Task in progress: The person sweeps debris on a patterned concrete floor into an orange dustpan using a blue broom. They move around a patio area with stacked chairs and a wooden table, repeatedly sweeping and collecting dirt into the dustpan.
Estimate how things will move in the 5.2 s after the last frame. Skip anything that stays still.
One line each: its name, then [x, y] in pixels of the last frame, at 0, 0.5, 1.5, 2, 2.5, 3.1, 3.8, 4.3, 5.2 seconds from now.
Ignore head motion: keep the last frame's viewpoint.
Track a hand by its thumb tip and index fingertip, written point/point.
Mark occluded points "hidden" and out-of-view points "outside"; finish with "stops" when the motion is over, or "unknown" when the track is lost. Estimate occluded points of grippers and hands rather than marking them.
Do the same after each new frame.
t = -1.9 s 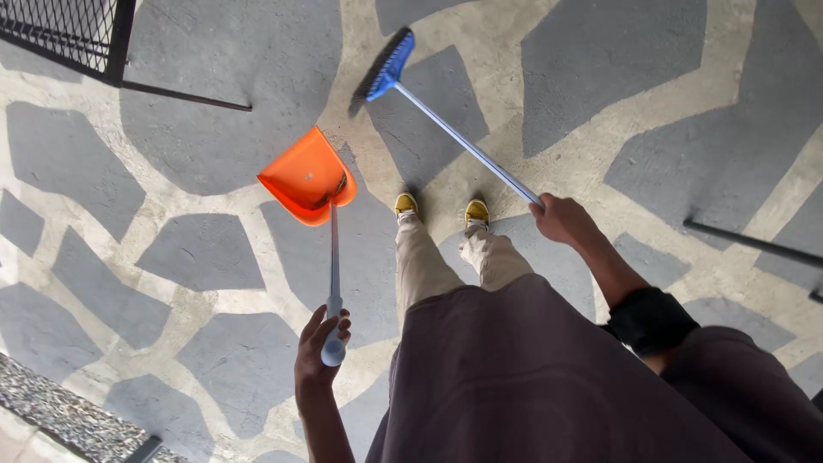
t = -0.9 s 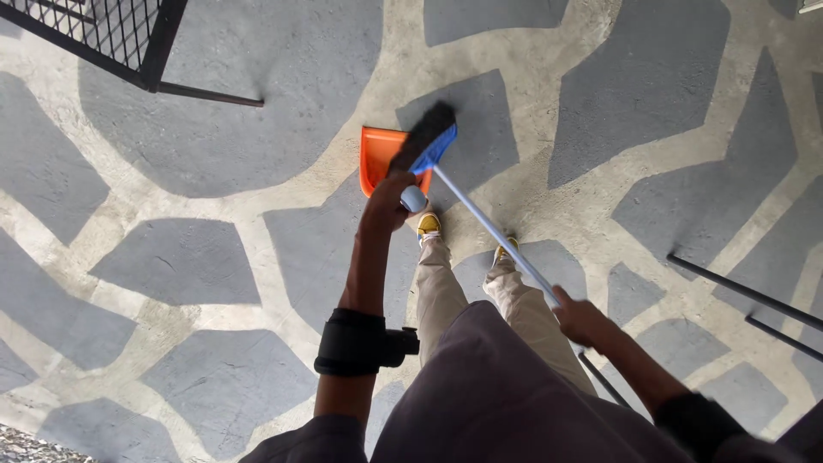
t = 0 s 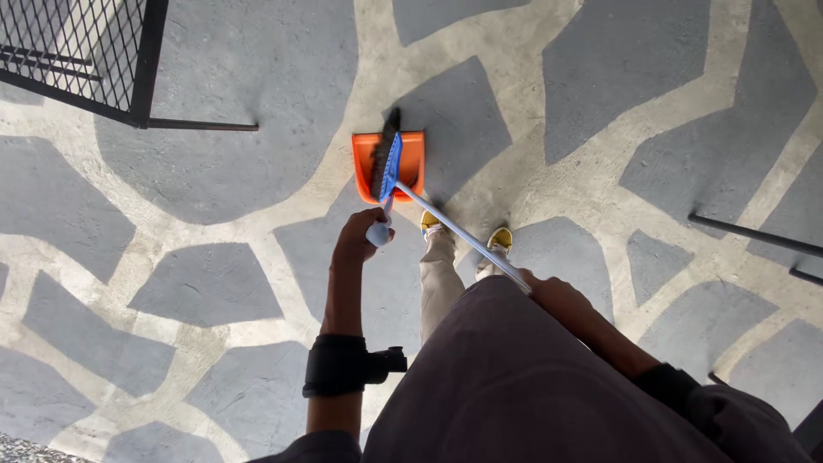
orange long-handled dustpan: [386, 174] [435, 182] [398, 271] [402, 285] [305, 284] [258, 236] [246, 238] [278, 248] [274, 254]
blue broom with black bristles: [411, 194] [519, 132] [509, 233] [578, 181] [392, 229] [475, 190] [423, 234] [420, 248] [462, 212]
left hand: [392, 232]/[384, 222] [403, 298]/[407, 294] outside/[446, 441] outside/[432, 432] [335, 442]/[332, 413] [289, 393]/[285, 365] [298, 390]/[290, 361] [304, 385]/[298, 358] [308, 384]/[300, 359]
right hand: [528, 291]/[523, 265] [630, 286]/[630, 265] [611, 221]/[621, 224] [712, 214]/[731, 216] [501, 241]/[511, 238] [596, 271]/[614, 277] [536, 272]/[551, 270] [542, 302]/[566, 301] [592, 282]/[614, 283]

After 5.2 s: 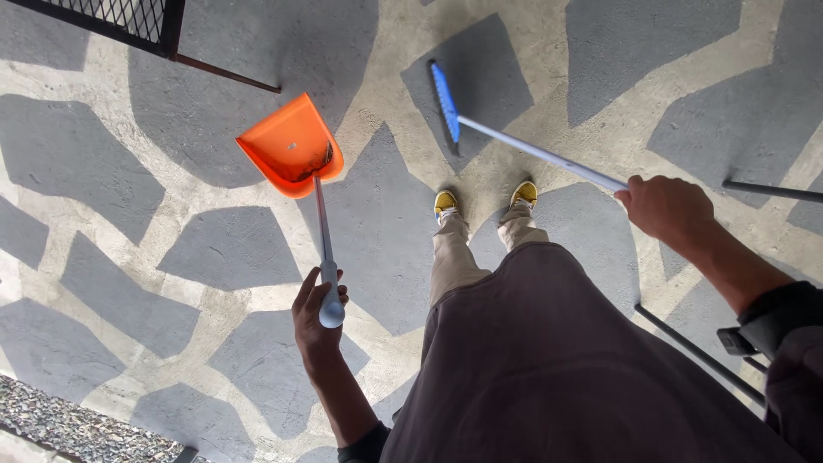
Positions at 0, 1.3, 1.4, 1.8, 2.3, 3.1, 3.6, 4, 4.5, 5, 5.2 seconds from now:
orange long-handled dustpan: [296, 153] [356, 148] [362, 145] [403, 148] [439, 172] [497, 101] [524, 83] [494, 117] [449, 158] [453, 176] [457, 177]
blue broom with black bristles: [484, 129] [466, 78] [474, 90] [505, 148] [544, 118] [543, 64] [573, 31] [499, 137] [523, 70] [452, 177] [449, 181]
left hand: [326, 284]/[319, 266] [351, 264]/[353, 249] [354, 258]/[358, 243] [365, 226]/[372, 224] [390, 225]/[388, 225] [456, 144]/[456, 177] [483, 94]/[482, 139] [485, 115]/[479, 153] [443, 169]/[440, 203] [443, 156]/[437, 190] [442, 166]/[437, 198]
right hand: [620, 193]/[644, 196] [563, 187]/[573, 199] [556, 195]/[563, 211] [589, 266]/[590, 283] [645, 231]/[664, 234] [606, 131]/[611, 130] [656, 79]/[655, 73] [582, 171]/[582, 170] [609, 134]/[616, 136] [523, 211]/[525, 205] [524, 231]/[521, 223]

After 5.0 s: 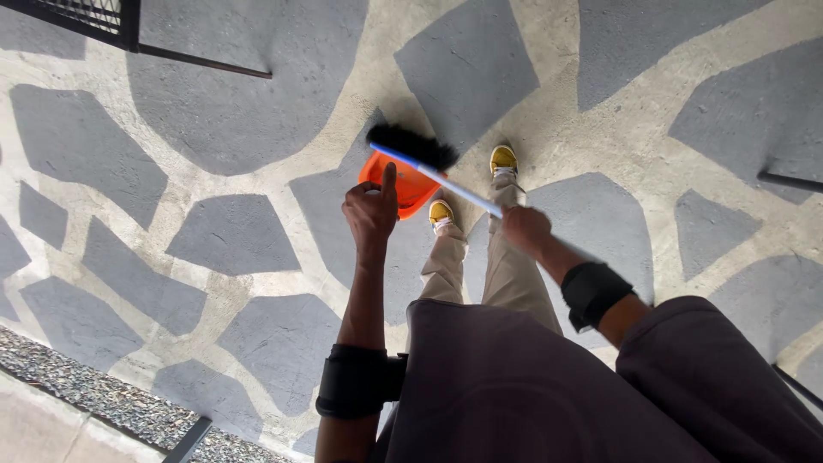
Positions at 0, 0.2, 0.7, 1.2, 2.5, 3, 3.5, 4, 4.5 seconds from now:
orange long-handled dustpan: [405, 185] [411, 186] [405, 199] [399, 206] [379, 219] [373, 222] [369, 221] [378, 221] [376, 224]
blue broom with black bristles: [432, 174] [429, 179] [445, 153] [412, 209] [403, 209] [422, 187] [411, 197] [396, 239] [424, 197]
left hand: [392, 164]/[390, 200] [391, 175]/[390, 208] [375, 202]/[373, 243] [364, 214]/[365, 247] [331, 242]/[336, 274] [334, 254]/[336, 288] stops
right hand: [508, 212]/[511, 205] [508, 233]/[507, 224] [540, 220]/[539, 207] [497, 244]/[499, 238] [511, 267]/[508, 248] [499, 239]/[501, 232] [512, 260]/[510, 243] [496, 277]/[490, 262] [502, 251]/[503, 242]

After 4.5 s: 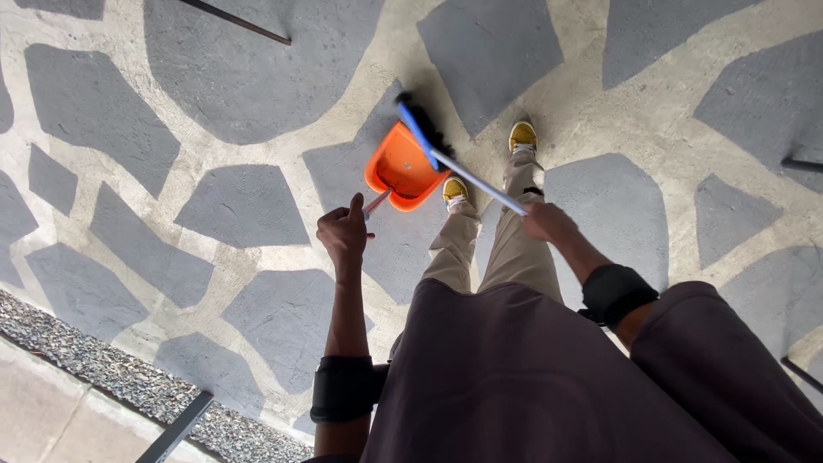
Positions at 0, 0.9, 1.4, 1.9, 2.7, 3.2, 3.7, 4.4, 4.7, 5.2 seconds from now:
orange long-handled dustpan: [405, 171] [396, 194] [402, 199] [425, 127] [545, 13] outside [606, 10] [540, 98] [584, 113] [734, 41]
blue broom with black bristles: [446, 161] [437, 191] [436, 182] [663, 103] outside [554, 49] [591, 24] [630, 149] [666, 240] outside
left hand: [359, 196]/[361, 230] [346, 222]/[350, 250] [340, 248]/[342, 254] [319, 275]/[337, 276] [465, 65]/[468, 85] outside [491, 28]/[498, 66] [475, 205]/[470, 211] [503, 221]/[499, 228] [609, 232]/[598, 227]
right hand: [524, 219]/[525, 210] [519, 238]/[518, 230] [556, 259]/[551, 240] [724, 241]/[736, 231] [717, 69]/[720, 62] [636, 131]/[631, 128] [627, 130]/[628, 122] [635, 329]/[632, 336] [623, 349]/[622, 371] outside/[810, 213]

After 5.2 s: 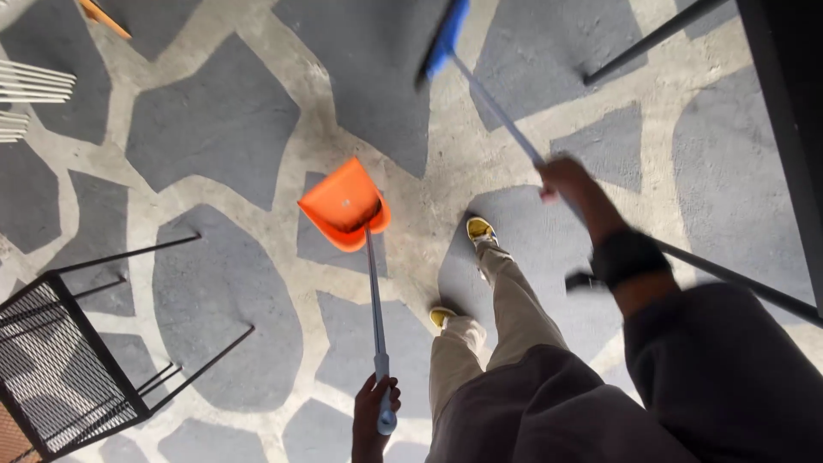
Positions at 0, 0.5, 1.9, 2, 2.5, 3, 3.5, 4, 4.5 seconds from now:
orange long-handled dustpan: [348, 210] [365, 172] [309, 316] [312, 348] outside outside [481, 448] [506, 425] [524, 438]
blue broom with black bristles: [463, 69] [505, 136] [586, 271] [592, 287] [514, 318] [501, 317] [621, 337] [551, 288] [630, 328]
left hand: [385, 378]/[387, 370] [380, 357]/[375, 344] outside/[389, 456] outside outside outside outside outside outside
right hand: [536, 166]/[544, 185] [599, 252]/[601, 240] [648, 312]/[664, 319] [666, 328]/[684, 340] [571, 357]/[586, 352] [618, 354]/[629, 348] [802, 432]/[818, 434] [657, 345]/[654, 332] [818, 427]/[813, 406]

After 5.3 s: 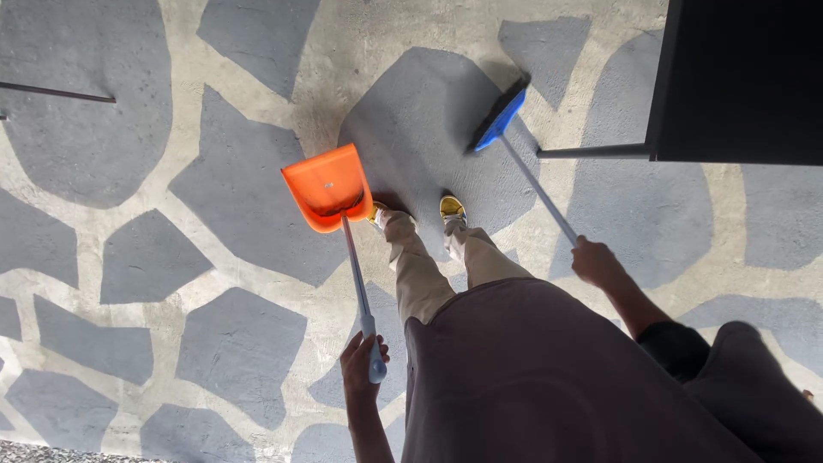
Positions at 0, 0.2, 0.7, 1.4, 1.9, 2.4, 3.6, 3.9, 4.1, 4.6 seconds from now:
orange long-handled dustpan: [331, 193] [334, 192] [366, 198] [393, 235] [383, 247] [382, 254] [371, 265] [363, 277] [364, 276] [357, 291]
blue broom with black bristles: [511, 150] [490, 158] [535, 83] [479, 199] [494, 186] [420, 206] [393, 235] [404, 157] [420, 205] [394, 274]
left hand: [370, 338]/[375, 331] [370, 334]/[375, 326] [356, 314]/[362, 308] [352, 296]/[356, 298] [339, 278]/[354, 292] [347, 292]/[351, 286] [325, 285]/[337, 300] [322, 294]/[334, 318] [322, 296]/[333, 319] [312, 310]/[322, 327]
right hand: [577, 252]/[587, 243] [570, 263]/[576, 255] [613, 196]/[621, 190] [555, 299]/[560, 283] [538, 276]/[544, 262] [507, 283]/[511, 272] [503, 315]/[502, 302] [489, 251]/[494, 232] [483, 275]/[490, 269] [501, 343]/[499, 341]

